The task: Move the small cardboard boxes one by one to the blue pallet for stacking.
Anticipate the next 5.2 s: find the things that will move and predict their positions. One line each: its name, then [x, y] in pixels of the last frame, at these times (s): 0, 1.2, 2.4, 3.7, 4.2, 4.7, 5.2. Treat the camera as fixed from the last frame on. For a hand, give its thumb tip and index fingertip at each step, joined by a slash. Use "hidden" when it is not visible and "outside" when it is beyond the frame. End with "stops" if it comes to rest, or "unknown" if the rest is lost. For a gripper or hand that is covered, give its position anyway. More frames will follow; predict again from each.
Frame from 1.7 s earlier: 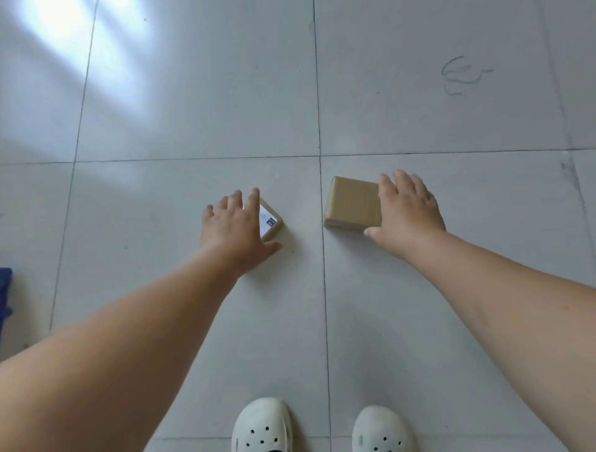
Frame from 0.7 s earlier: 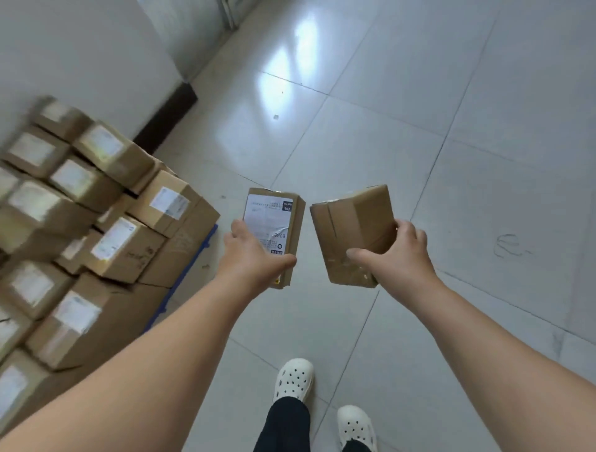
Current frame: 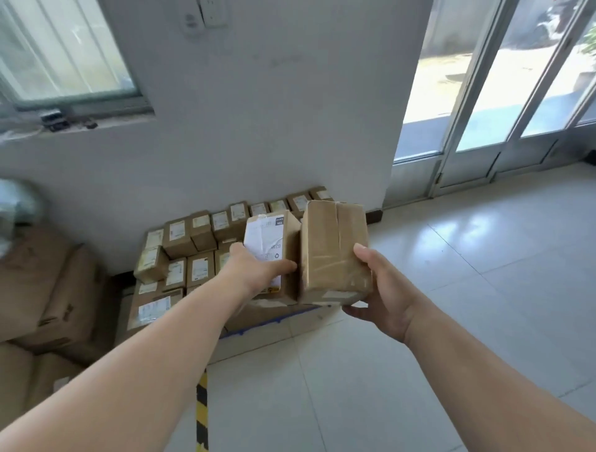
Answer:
small cardboard box with white label: [272, 253] [34, 217] [185, 210] [238, 246] stops
taped cardboard box with yellowish label: [333, 252] [112, 210] [216, 213] [253, 235] stops
left hand: [292, 262]/[246, 249] [52, 213]/[15, 224] [192, 206]/[172, 212] [232, 248]/[232, 243] [224, 233]/[217, 226] [204, 183]/[200, 168] [200, 162]/[208, 142]
right hand: [352, 249]/[339, 256] [123, 203]/[116, 213] [212, 205]/[222, 213] [250, 244]/[253, 231] [243, 230]/[246, 222] [230, 183]/[233, 180] [229, 168]/[239, 162]

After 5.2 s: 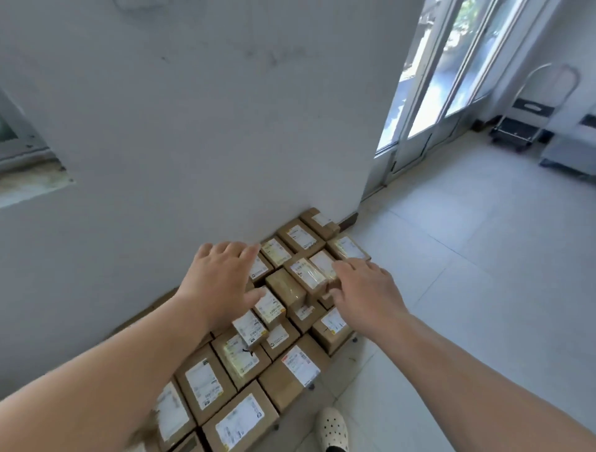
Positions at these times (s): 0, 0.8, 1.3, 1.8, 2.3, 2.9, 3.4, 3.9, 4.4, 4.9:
left hand: [271, 283]/[260, 235] outside unknown
right hand: [331, 282]/[331, 258] outside unknown

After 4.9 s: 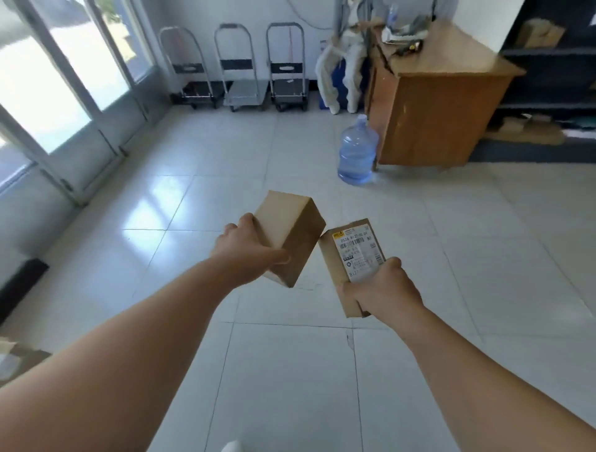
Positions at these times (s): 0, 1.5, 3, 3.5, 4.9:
brown cardboard box with wide white label: [288, 235] hidden hidden hidden outside
narrow cardboard box with white and yellow label: [355, 261] hidden hidden outside outside

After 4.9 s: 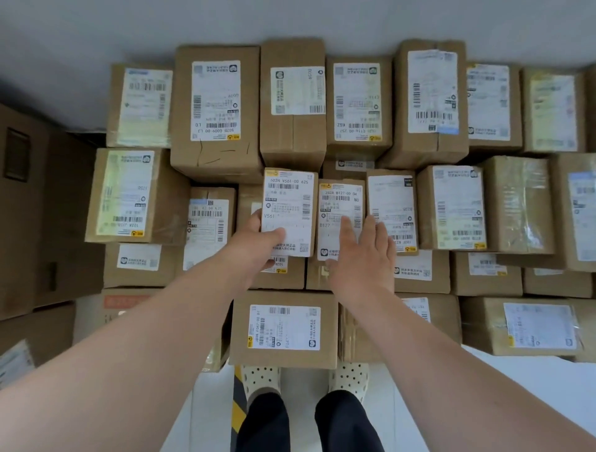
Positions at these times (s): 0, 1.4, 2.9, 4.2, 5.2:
brown cardboard box with wide white label: [289, 212] [281, 236] stops
narrow cardboard box with white and yellow label: [340, 220] [348, 247] stops

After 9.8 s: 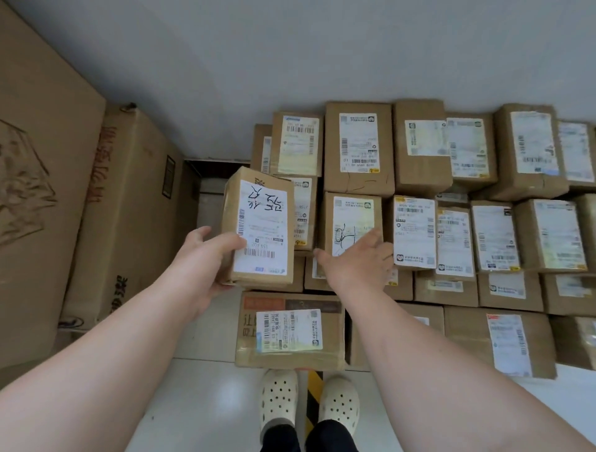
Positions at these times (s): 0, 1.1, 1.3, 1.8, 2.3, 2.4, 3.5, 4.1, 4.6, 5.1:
printed cardboard box with handwritten white label: [260, 228] [273, 315] [274, 307] [266, 303] [282, 299] [285, 294] [287, 329] [287, 329] hidden hidden
left hand: [242, 244]/[214, 227] [249, 339]/[257, 318] [253, 330]/[259, 303] [268, 338]/[272, 328] [244, 310]/[242, 285] [246, 310]/[247, 289] unknown
right hand: [316, 248]/[382, 230] [291, 340]/[289, 312] [291, 333]/[289, 302] [294, 314]/[291, 279] [309, 321]/[313, 312] [312, 322]/[316, 301] unknown

